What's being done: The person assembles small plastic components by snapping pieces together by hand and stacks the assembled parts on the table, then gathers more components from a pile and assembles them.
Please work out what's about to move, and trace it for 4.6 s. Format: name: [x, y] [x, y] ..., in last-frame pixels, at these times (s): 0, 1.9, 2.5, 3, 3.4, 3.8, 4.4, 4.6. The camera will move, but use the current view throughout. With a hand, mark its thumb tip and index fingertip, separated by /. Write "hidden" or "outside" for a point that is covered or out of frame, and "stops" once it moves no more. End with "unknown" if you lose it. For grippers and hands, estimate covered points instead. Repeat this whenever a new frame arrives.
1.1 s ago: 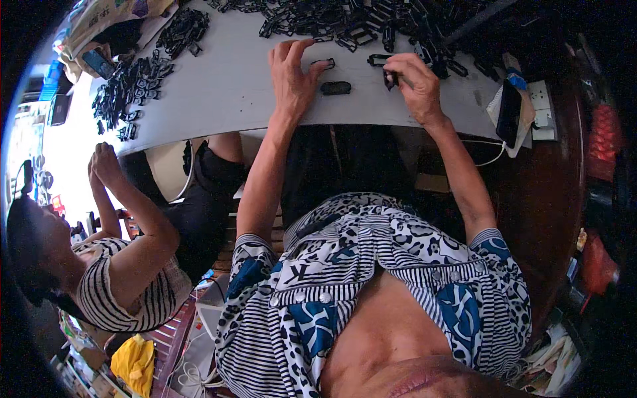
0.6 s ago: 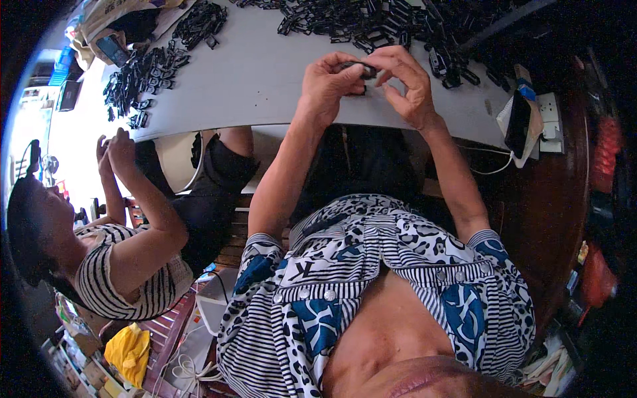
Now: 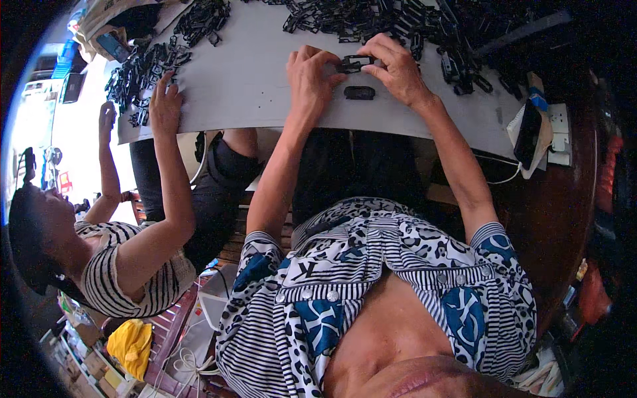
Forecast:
black plastic buckle: [358, 61] [362, 84] stops
black plastic buckle: hidden [388, 61] [396, 64] [365, 61] [371, 75] stops
black plastic clip insert: hidden hidden hidden hidden hidden [366, 44] [358, 45] [355, 53]
left hand: [341, 78]/[337, 59] [340, 58]/[342, 45] [344, 68]/[343, 51] [351, 69]/[349, 51] [349, 73]/[352, 56] [360, 54]/[367, 36] [354, 50]/[357, 38] [349, 56]/[352, 43]
right hand: [363, 68]/[361, 52] [393, 60]/[380, 48] [403, 72]/[398, 52] [373, 69]/[369, 53] [376, 72]/[372, 59] [372, 47]/[375, 40] [399, 42]/[395, 30] [397, 45]/[393, 31]

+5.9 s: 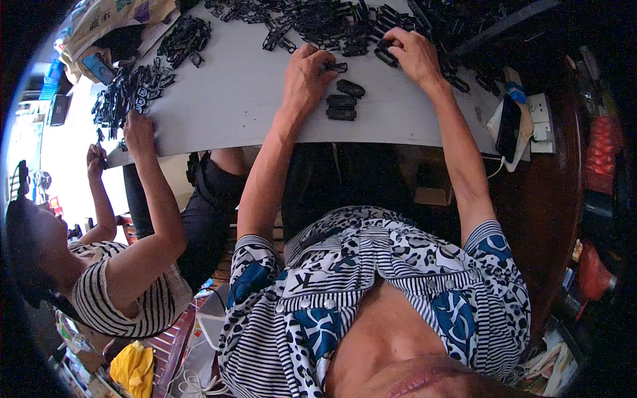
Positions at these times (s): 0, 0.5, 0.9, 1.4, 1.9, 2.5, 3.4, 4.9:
black plastic buckle: [341, 113] [341, 113] [341, 113] [341, 113] [341, 113] [277, 107] [192, 94] [192, 94]
black plastic buckle: [341, 100] [341, 100] [341, 100] [341, 100] [341, 100] [286, 97] [199, 86] [199, 86]
black plastic buckle: [350, 88] [350, 88] [350, 88] [350, 88] [350, 88] [298, 91] [209, 83] [209, 83]
black plastic buckle: [385, 57] [385, 71] [383, 65] [345, 69] [355, 74] [307, 83] [219, 77] [219, 77]
left hand: [335, 74]/[332, 58] [332, 74]/[330, 59] [334, 76]/[333, 62] [336, 79]/[334, 62] [326, 87]/[325, 69] [276, 120]/[282, 105] [324, 58]/[323, 47] [320, 102]/[318, 85]
right hand: [390, 48]/[389, 34] [397, 64]/[386, 49] [385, 70]/[380, 54] [351, 73]/[347, 58] [359, 78]/[358, 66] [308, 93]/[314, 82] [381, 78]/[380, 63] [346, 92]/[344, 75]

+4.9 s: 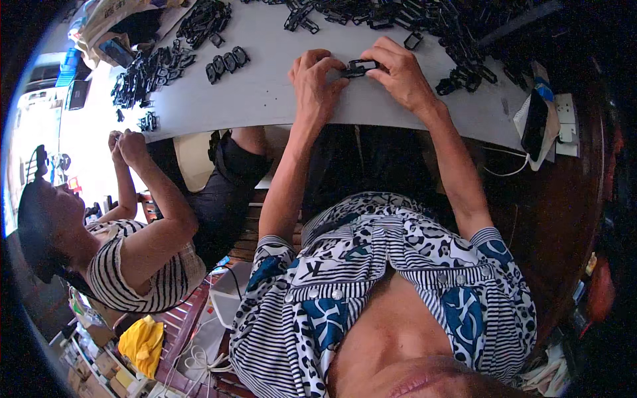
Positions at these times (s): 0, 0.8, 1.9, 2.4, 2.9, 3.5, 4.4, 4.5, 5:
black plastic buckle: [362, 66] [355, 71] [361, 83] stops
black plastic buckle: hidden hidden hidden hidden hidden hidden [399, 34] [401, 47] [378, 54]
black plastic clip insert: hidden hidden [344, 47] [337, 40] [348, 46] [385, 63] [383, 62] [383, 62] [369, 57]
black plastic buckle frame: hidden hidden [386, 43] [383, 43] [359, 47] [366, 49] hidden hidden hidden
left hand: [344, 84]/[342, 66] [346, 86]/[345, 66] [345, 53]/[347, 40] [334, 36]/[343, 29] [338, 30]/[351, 30] [357, 57]/[356, 42] [370, 56]/[369, 41] [371, 65]/[373, 49] [363, 62]/[366, 47]
right hand: [370, 74]/[368, 57] [369, 77]/[365, 65] [394, 31]/[377, 30] [381, 51]/[381, 36] [358, 49]/[350, 32] [389, 67]/[390, 55] [393, 47]/[399, 35] [396, 59]/[400, 43] [385, 63]/[385, 50]

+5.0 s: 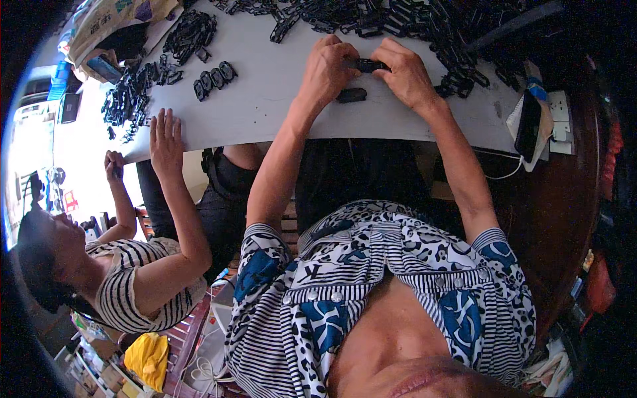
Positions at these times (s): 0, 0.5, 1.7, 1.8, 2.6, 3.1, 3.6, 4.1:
black plastic buckle: [368, 66] [348, 89] stops
black plastic buckle: hidden hidden [383, 50] [383, 51] [349, 57] [348, 76] stops
black plastic buckle: hidden hidden hidden hidden hidden [372, 19] [382, 23] [386, 56]
black plastic clip insert: hidden hidden [344, 41] [349, 51] [344, 57] hidden hidden hidden
left hand: [353, 71]/[355, 55] [316, 58]/[322, 48] [350, 45]/[348, 28] [352, 55]/[349, 39] [339, 64]/[337, 48] [313, 31]/[322, 23] [318, 36]/[307, 26] [308, 31]/[304, 12]
right hand: [375, 71]/[374, 58] [369, 61]/[360, 45] [384, 56]/[384, 43] [381, 56]/[385, 46] [359, 60]/[355, 47] [379, 19]/[376, 12] [382, 21]/[382, 12] [383, 52]/[383, 44]

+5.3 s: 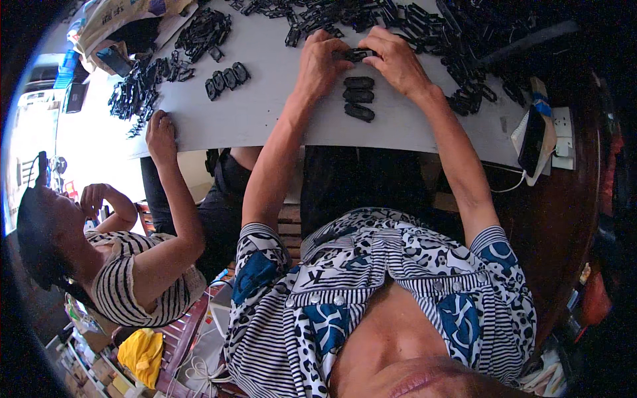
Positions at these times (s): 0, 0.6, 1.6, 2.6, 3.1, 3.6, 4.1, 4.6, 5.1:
black plastic buckle: [358, 54] [349, 57] [352, 74] stops
black plastic buckle: hidden hidden hidden hidden hidden [377, 25] [352, 35] [354, 48] [359, 63]
black plastic clip insert: hidden hidden hidden [339, 38] [339, 38] [339, 49] [352, 52] [348, 52] hidden
left hand: [350, 66]/[347, 48] [349, 69]/[347, 47] [336, 31]/[332, 18] [309, 28]/[304, 20] [336, 44]/[333, 33] [334, 55]/[332, 41] [347, 33]/[345, 27] [342, 58]/[339, 43] [333, 53]/[333, 40]
right hand: [365, 57]/[362, 43] [364, 60]/[357, 46] [385, 42]/[382, 32] [376, 51]/[373, 38] [373, 40]/[361, 26] [370, 27]/[368, 18] [359, 43]/[352, 29] [360, 52]/[356, 38] [367, 63]/[364, 54]

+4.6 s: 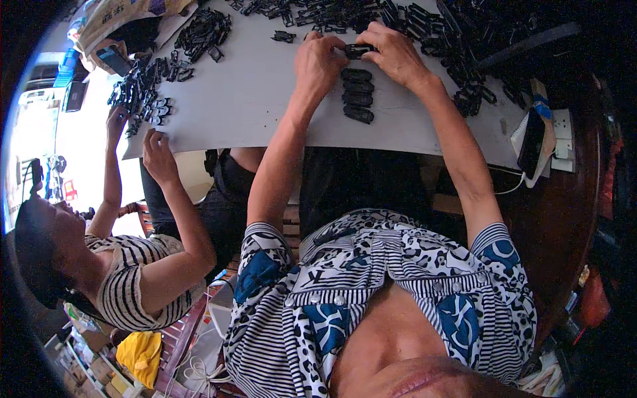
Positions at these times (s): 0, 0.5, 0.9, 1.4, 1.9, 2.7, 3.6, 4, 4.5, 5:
black plastic buckle: [358, 50] [363, 66] [367, 72] stops
black plastic buckle: hidden hidden hidden [395, 29] [396, 47] [364, 37] [368, 50] [380, 66] stops
left hand: [345, 60]/[342, 44] [336, 54]/[336, 41] [329, 35]/[333, 31] [349, 43]/[350, 26] [358, 40]/[359, 25] [355, 36]/[355, 34] [353, 56]/[353, 41] [306, 33]/[308, 23] [320, 37]/[319, 26] [369, 36]/[367, 25]
right hand: [364, 53]/[360, 40] [371, 65]/[368, 55] [382, 23]/[388, 22] [392, 33]/[397, 26] [387, 55]/[383, 40] [361, 45]/[361, 27] [372, 55]/[369, 41] [374, 33]/[372, 23] [371, 38]/[370, 27] [369, 38]/[368, 22]

